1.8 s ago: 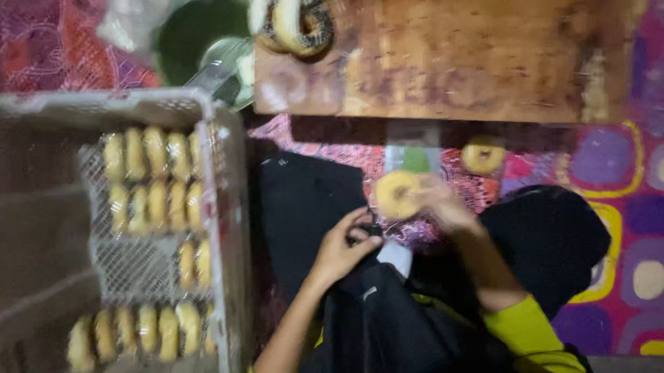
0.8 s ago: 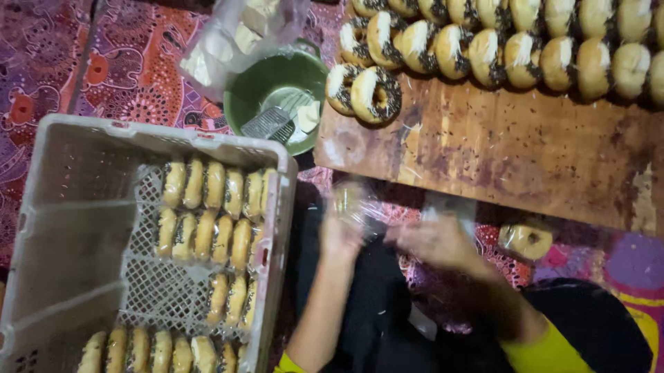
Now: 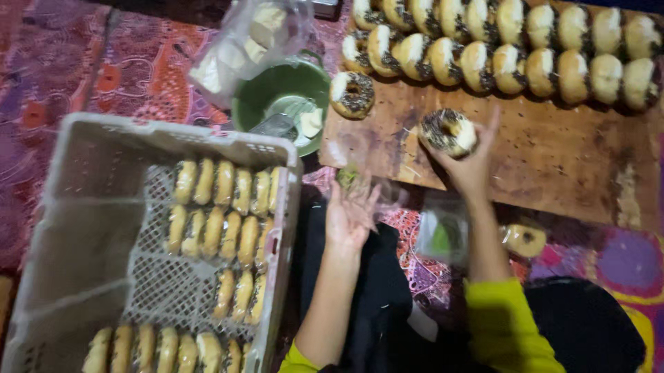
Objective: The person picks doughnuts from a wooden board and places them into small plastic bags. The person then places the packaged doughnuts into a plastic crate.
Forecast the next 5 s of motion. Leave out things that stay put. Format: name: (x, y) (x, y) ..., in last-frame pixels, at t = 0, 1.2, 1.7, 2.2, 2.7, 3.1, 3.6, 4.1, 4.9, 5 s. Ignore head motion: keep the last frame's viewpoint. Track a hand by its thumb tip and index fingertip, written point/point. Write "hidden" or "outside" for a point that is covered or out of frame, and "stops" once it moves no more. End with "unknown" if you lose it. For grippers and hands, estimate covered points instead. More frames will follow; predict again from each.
bagged doughnut: (524, 239) (524, 239) (524, 239) (524, 239) (529, 247) (535, 254) (339, 368) (169, 308) (174, 284) (173, 291)
bagged doughnut: (516, 243) (516, 243) (516, 243) (516, 243) (517, 246) (518, 249) (326, 362) (152, 304) (163, 279) (163, 284)
sprinkled doughnut: (448, 133) (496, 341) (474, 354) (355, 256) (523, 237) (570, 266) outside (187, 306) (188, 284) (188, 290)
small clear plastic bag: (358, 189) (486, 330) (467, 349) (354, 256) (517, 238) (560, 265) outside (198, 293) (203, 271) (203, 276)
left hand: (328, 183)/(352, 170) (474, 298)/(480, 297) (480, 341)/(499, 334) (334, 272)/(332, 269) (496, 233)/(496, 227) (482, 244)/(468, 221) outside/(292, 309) (206, 296)/(147, 277) (219, 282)/(167, 254) (219, 285)/(165, 255)
right hand: (427, 160)/(504, 115) (503, 307)/(500, 286) (463, 359)/(451, 320) (384, 251)/(382, 246) (525, 239)/(522, 236) (569, 272)/(547, 249) outside/(370, 292) (240, 323)/(222, 300) (234, 301)/(223, 273) (234, 299)/(225, 272)

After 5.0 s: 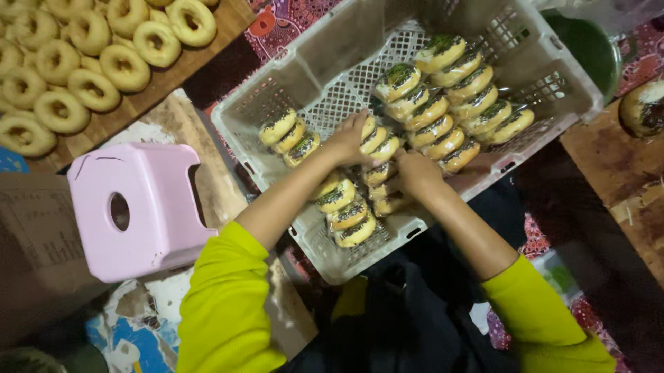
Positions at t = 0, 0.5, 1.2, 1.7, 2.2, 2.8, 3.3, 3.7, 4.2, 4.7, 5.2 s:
bagged doughnut: (375, 139) (380, 154) stops
bagged doughnut: (366, 126) (359, 138) stops
sprinkled doughnut: (385, 149) (390, 166) stops
sprinkled doughnut: (643, 109) (643, 109) (643, 109) (643, 109) (643, 109) (643, 109) (643, 109) (662, 166) outside outside outside
small clear plastic bag: (385, 149) (382, 162) hidden hidden hidden hidden hidden hidden hidden hidden hidden
small clear plastic bag: hidden hidden hidden (594, 307) (555, 299) (551, 305) (570, 224) (532, 195) (587, 195) (652, 261) outside
left hand: (377, 165)/(364, 105) (387, 107)/(375, 87) (447, 128)/(429, 66) (540, 281)/(553, 281) (534, 292)/(560, 267) (541, 298)/(559, 266) (551, 190)/(554, 188) (522, 162)/(538, 168) (565, 163)/(580, 166) outside/(639, 244) outside
right hand: (390, 187)/(399, 162) (432, 141)/(437, 137) (465, 136)/(468, 133) (641, 369)/(658, 362) (574, 284)/(585, 280) (547, 275)/(552, 277) (611, 268)/(618, 244) outside outside outside outside

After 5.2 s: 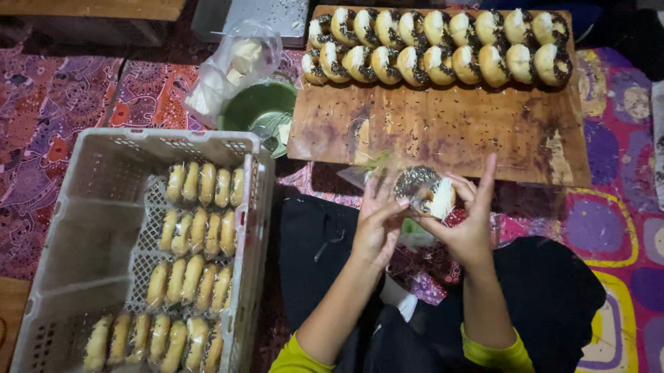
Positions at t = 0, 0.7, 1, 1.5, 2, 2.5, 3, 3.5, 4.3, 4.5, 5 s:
sprinkled doughnut: (424, 193) (435, 190) (423, 193) (403, 184) (417, 274) (363, 261) (319, 229) (466, 211) stops
sprinkled doughnut: (553, 65) (553, 65) (553, 65) (553, 65) (553, 65) (553, 65) (553, 65) (553, 65) (553, 65) (548, 68) (546, 141)
small clear plastic bag: (380, 174) (378, 174) (404, 178) (403, 180) (416, 270) (363, 267) (319, 230) (466, 211) stops
small clear plastic bag: hidden hidden hidden hidden hidden hidden (401, 209) (401, 209) (362, 187) (363, 191) (383, 173)
left hand: (399, 200)/(381, 165) (394, 200)/(386, 167) (397, 182)/(398, 169) (401, 191)/(394, 179) (404, 245)/(408, 242) (332, 222)/(354, 215) (309, 243)/(307, 240) (383, 227)/(381, 203) (341, 178)/(357, 175) (340, 184)/(356, 180) (360, 167)/(382, 161)
right hand: (418, 219)/(496, 157) (433, 216)/(514, 156) (416, 217)/(501, 162) (423, 203)/(451, 167) (438, 229)/(436, 212) (365, 251)/(361, 242) (342, 227)/(346, 223) (424, 208)/(430, 209) (506, 111)/(526, 101) (535, 69)/(600, 68) (528, 160)/(606, 139)

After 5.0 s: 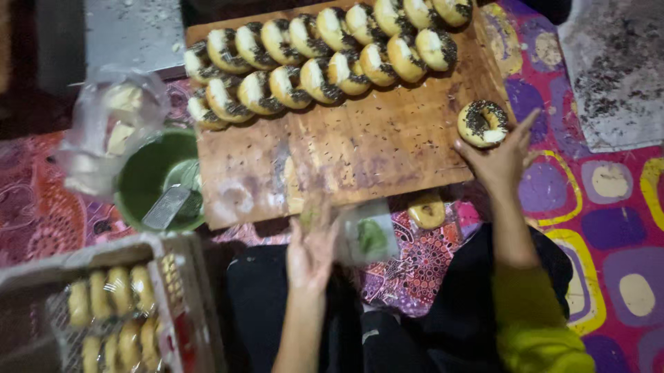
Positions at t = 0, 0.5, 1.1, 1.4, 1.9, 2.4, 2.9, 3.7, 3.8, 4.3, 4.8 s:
sprinkled doughnut: (483, 123) (365, 246) (380, 295) (398, 364) (332, 359) (277, 304) (343, 260) (427, 206) stops
sprinkled doughnut: (436, 50) (436, 50) (436, 50) (436, 50) (436, 50) (436, 50) (436, 50) (436, 50) (437, 46) (462, 126) (369, 245)
small clear plastic bag: (320, 223) (344, 243) (377, 289) (398, 362) (336, 364) (278, 306) (345, 261) (428, 205) stops
small clear plastic bag: hidden hidden hidden hidden hidden (361, 241) (361, 241) (294, 237) (302, 238) (306, 240) (347, 250)
left hand: (291, 218)/(315, 198) (318, 235)/(334, 219) (348, 271)/(345, 255) (368, 339)/(381, 332) outside/(320, 344) (266, 337)/(263, 328) (345, 239)/(334, 214) (270, 229)/(288, 214) (270, 231)/(290, 214) (278, 234)/(297, 220) (320, 234)/(332, 218)
right hand: (470, 147)/(543, 114) (371, 286)/(433, 224) (393, 278)/(386, 267) (390, 335)/(386, 317) (337, 364)/(328, 334) (297, 300)/(301, 293) (393, 201)/(405, 200) (429, 97)/(442, 87) (428, 49)/(485, 31) (451, 149)/(518, 108) (383, 279)/(435, 225)

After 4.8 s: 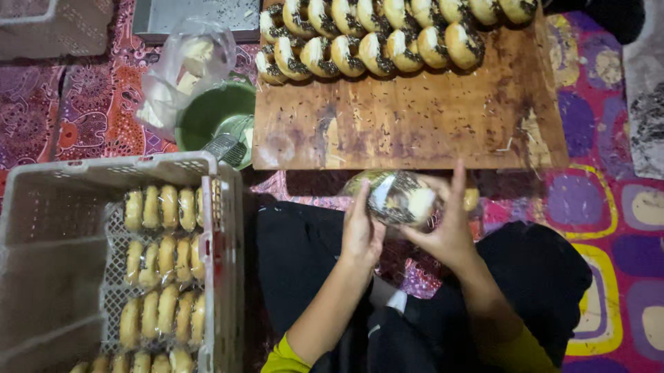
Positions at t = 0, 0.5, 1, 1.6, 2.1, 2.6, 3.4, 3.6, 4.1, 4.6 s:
sprinkled doughnut: (403, 200) (401, 217) (418, 321) (341, 311) (289, 268) (472, 208) stops
sprinkled doughnut: (464, 46) (464, 46) (464, 46) (464, 46) (464, 46) (464, 46) (464, 46) (476, 63) (477, 117) (412, 215)
small clear plastic bag: (384, 194) (401, 216) (424, 324) (337, 318) (287, 270) (470, 208) (465, 210) stops
small clear plastic bag: hidden hidden hidden hidden (395, 222) (395, 222) (367, 216) (349, 209) (341, 194) (390, 204)
left hand: (360, 186)/(373, 177) (386, 214)/(386, 199) (403, 281)/(409, 273) (320, 268)/(331, 265) (287, 289)/(285, 283) (424, 210)/(422, 202) (337, 204)/(356, 200) (317, 193)/(334, 187) (313, 189)/(333, 176) (363, 199)/(378, 186)
right hand: (410, 234)/(470, 174) (422, 235)/(454, 214) (444, 261)/(448, 246) (369, 259)/(361, 259) (317, 258)/(317, 251) (481, 213)/(487, 204) (418, 211)/(409, 192) (467, 71)/(522, 56) (459, 147)/(526, 111) (420, 248)/(493, 185)

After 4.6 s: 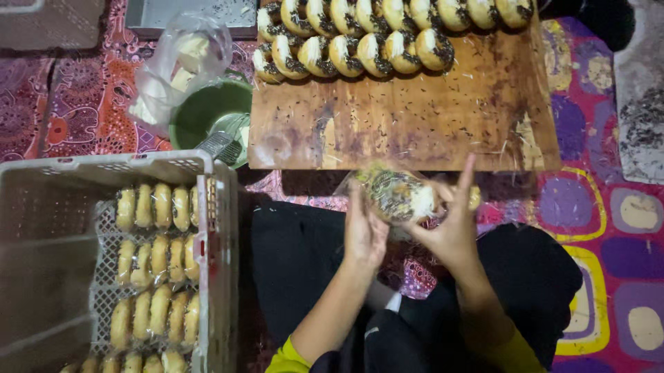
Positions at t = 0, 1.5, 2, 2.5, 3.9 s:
sprinkled doughnut: (400, 197) (329, 323) (316, 250) (434, 208) (70, 335)
small clear plastic bag: (380, 189) (349, 319) (320, 252) (436, 209) (70, 335)
left hand: (352, 183)/(368, 171) (330, 268)/(344, 266) (304, 267)/(304, 266) (434, 214)/(409, 205) (261, 317)/(236, 263)
right hand: (408, 231)/(480, 167) (360, 277)/(351, 268) (342, 247)/(345, 246) (448, 208)/(449, 197) (370, 227)/(357, 214)

